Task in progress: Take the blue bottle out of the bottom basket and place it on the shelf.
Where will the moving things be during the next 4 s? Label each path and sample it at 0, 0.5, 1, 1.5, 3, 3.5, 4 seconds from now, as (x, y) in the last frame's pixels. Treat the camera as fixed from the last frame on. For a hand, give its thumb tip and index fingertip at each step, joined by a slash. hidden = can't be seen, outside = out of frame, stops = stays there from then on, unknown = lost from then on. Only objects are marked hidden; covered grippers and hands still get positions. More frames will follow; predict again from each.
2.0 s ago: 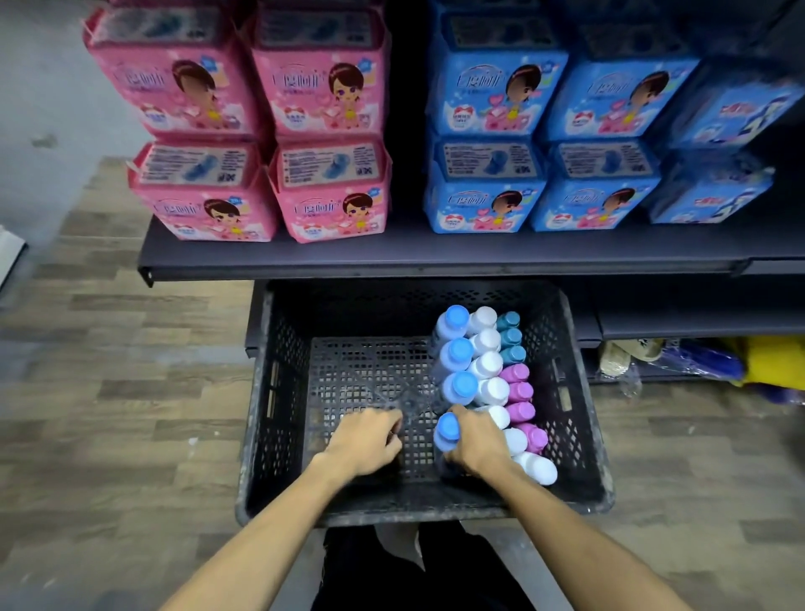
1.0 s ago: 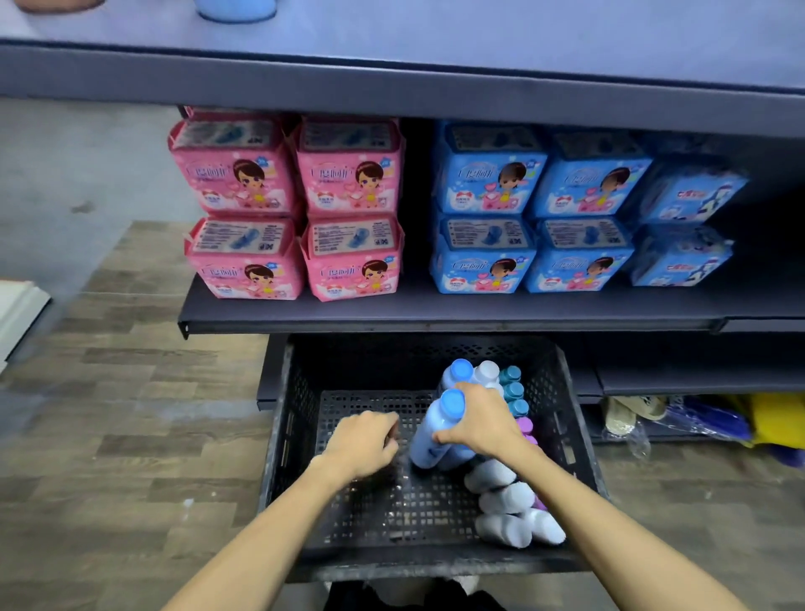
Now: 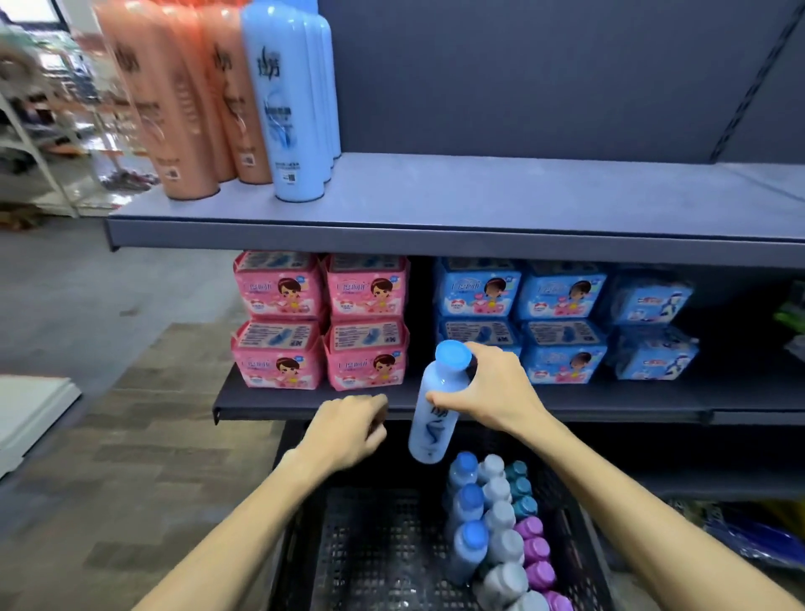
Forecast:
light blue shampoo bottle: (439, 402) (431, 295) (441, 130) (431, 99) (384, 84) (366, 75) (356, 72)
left hand: (381, 426)/(377, 418) (395, 310)/(380, 310) (396, 142)/(382, 146) (377, 121)/(367, 127) (398, 139)/(362, 137) (381, 132)/(349, 126) (362, 137)/(339, 125)
right hand: (434, 394)/(452, 371) (422, 272)/(452, 262) (425, 42)/(468, 62) (417, 22)/(457, 45) (450, 147)/(456, 137) (432, 139)/(436, 133) (427, 136)/(429, 133)

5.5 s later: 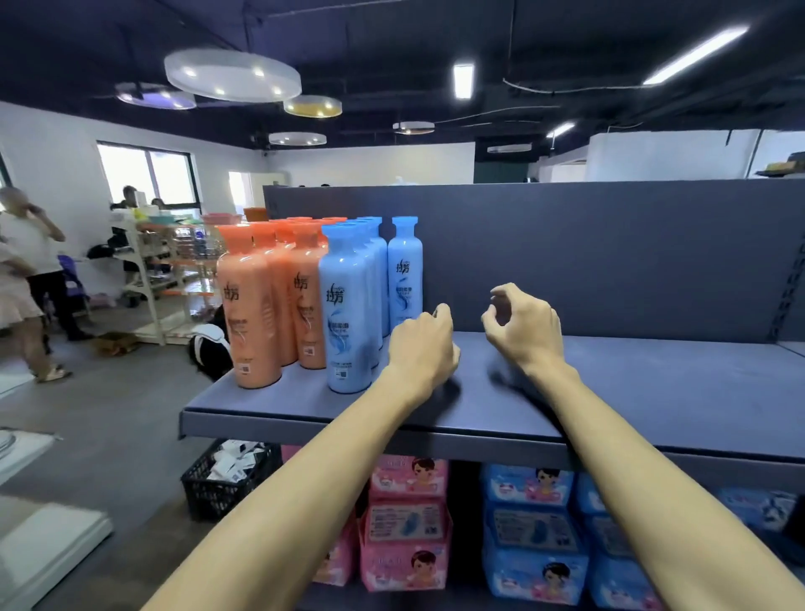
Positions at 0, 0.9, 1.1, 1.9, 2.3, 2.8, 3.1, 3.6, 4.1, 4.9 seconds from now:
light blue shampoo bottle: hidden outside outside outside outside outside outside outside outside (528, 384)
left hand: (442, 336)/(436, 328) (511, 552)/(495, 529) outside outside outside outside outside outside (467, 554)/(465, 551) (441, 361)/(436, 369)
right hand: (493, 311)/(494, 299) (551, 537)/(545, 504) outside/(560, 590) outside outside outside outside outside (518, 578)/(530, 531) (512, 317)/(521, 304)

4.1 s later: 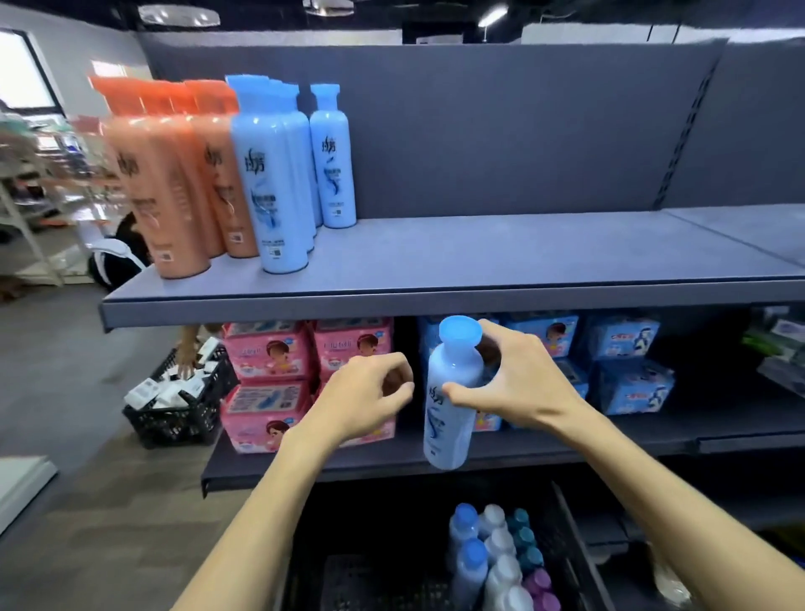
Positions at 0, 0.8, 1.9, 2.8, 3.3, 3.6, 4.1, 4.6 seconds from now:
light blue shampoo bottle: (452, 393) (442, 194) (420, 189) (347, 168) (333, 165) (332, 166) (330, 176) (330, 176)
left hand: (409, 387)/(407, 387) (372, 212)/(368, 222) (364, 258)/(361, 264) (349, 240)/(338, 243) (349, 237)/(344, 235) (348, 237)/(342, 237) (347, 237)/(341, 239) (365, 244)/(351, 244)
right hand: (449, 389)/(458, 356) (436, 150)/(445, 141) (403, 270)/(433, 242) (344, 234)/(366, 222) (338, 230)/(352, 218) (335, 229)/(350, 219) (346, 225)/(367, 206) (394, 251)/(411, 220)

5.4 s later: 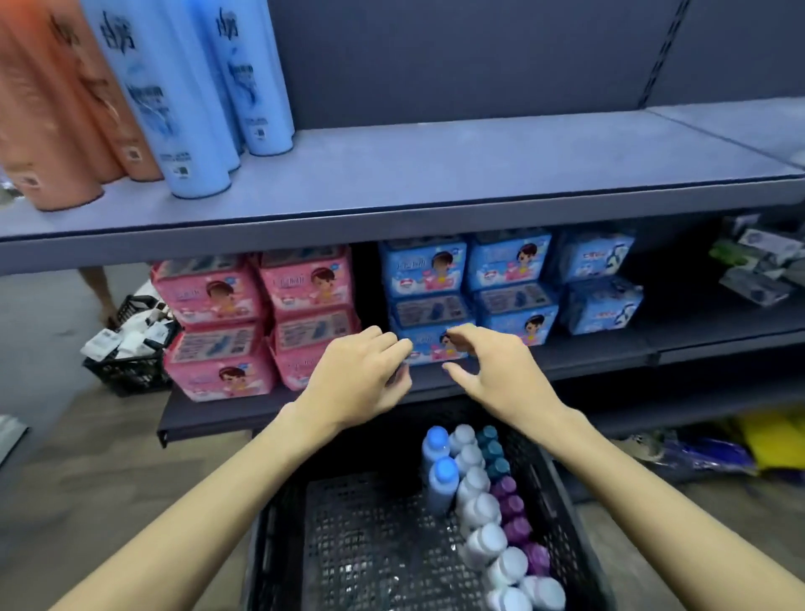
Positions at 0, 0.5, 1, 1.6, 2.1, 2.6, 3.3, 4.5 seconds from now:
light blue shampoo bottle: (440, 486) (441, 481) (436, 481) (430, 478) (424, 450) (422, 369) (410, 125) (328, 20)
left hand: (401, 366)/(394, 364) (386, 479)/(380, 472) (381, 492)/(375, 488) (384, 504)/(380, 497) (394, 467)/(388, 463) (391, 371)/(383, 368) (347, 188)/(338, 197) (298, 117)/(287, 127)
right hand: (444, 367)/(447, 333) (448, 476)/(455, 456) (442, 487)/(449, 458) (425, 498)/(437, 475) (417, 454)/(445, 434) (409, 354)/(454, 338) (398, 65)/(441, 76) (297, 6)/outside

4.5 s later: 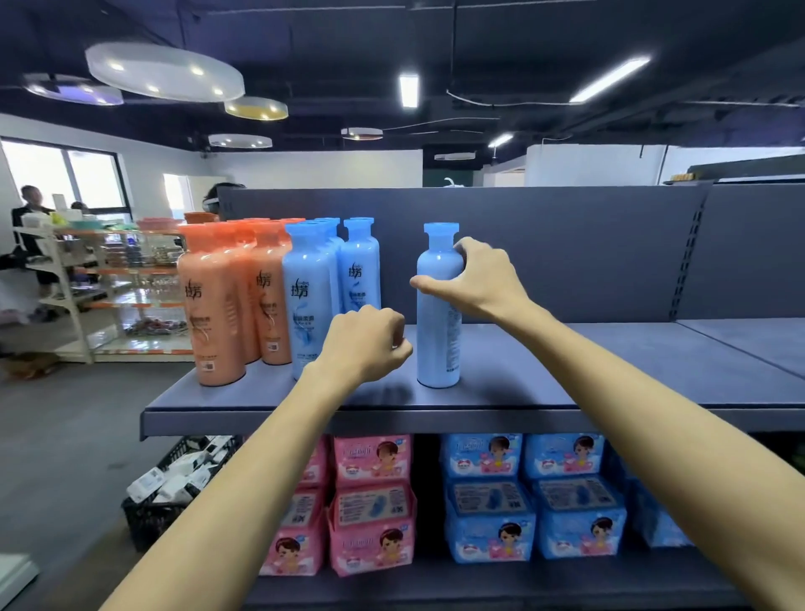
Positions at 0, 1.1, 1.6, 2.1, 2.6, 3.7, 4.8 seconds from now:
light blue shampoo bottle: (439, 306) (440, 303) (398, 300) (366, 294) (363, 291) (356, 285) (356, 285)
left hand: (399, 338)/(391, 344) (371, 361)/(366, 365) (358, 362)/(352, 365) (357, 362)/(351, 361) (356, 366)/(350, 366) (417, 355)/(408, 352) (484, 571)/(472, 561)
right hand: (413, 282)/(451, 267) (429, 350)/(448, 324) (385, 349)/(408, 321) (356, 339)/(379, 318) (351, 337)/(372, 316) (450, 336)/(462, 298) (526, 554)/(530, 519)

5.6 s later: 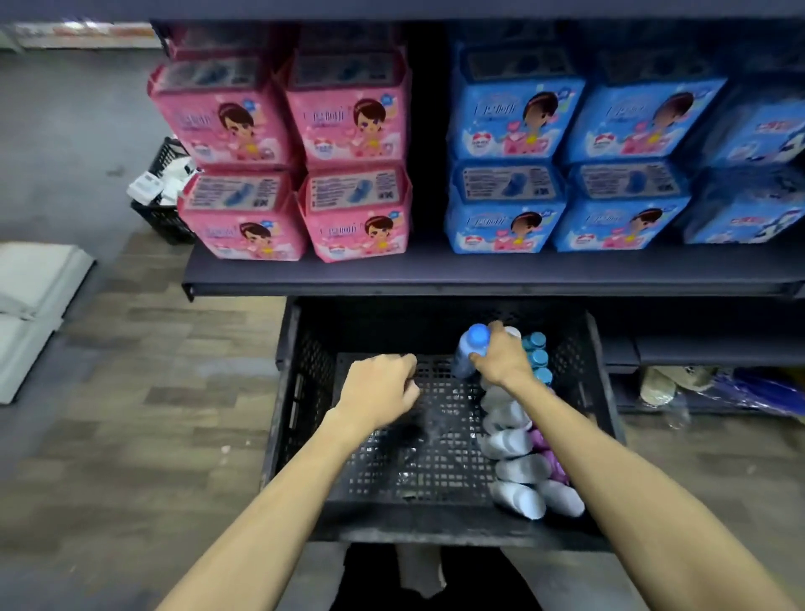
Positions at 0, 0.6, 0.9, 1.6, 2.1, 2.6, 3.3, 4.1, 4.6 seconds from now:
light blue shampoo bottle: (470, 350) (459, 346) (459, 353) (470, 310) (521, 200) (572, 45) hidden hidden hidden
left hand: (413, 379)/(406, 376) (387, 383)/(383, 381) (395, 384)/(391, 383) (422, 301)/(418, 293) (445, 229)/(437, 224) (445, 156)/(434, 151) outside outside outside
right hand: (473, 355)/(491, 336) (446, 354)/(480, 342) (451, 360)/(477, 350) (463, 313)/(487, 275) (500, 191)/(534, 145) (521, 70)/(560, 12) unknown

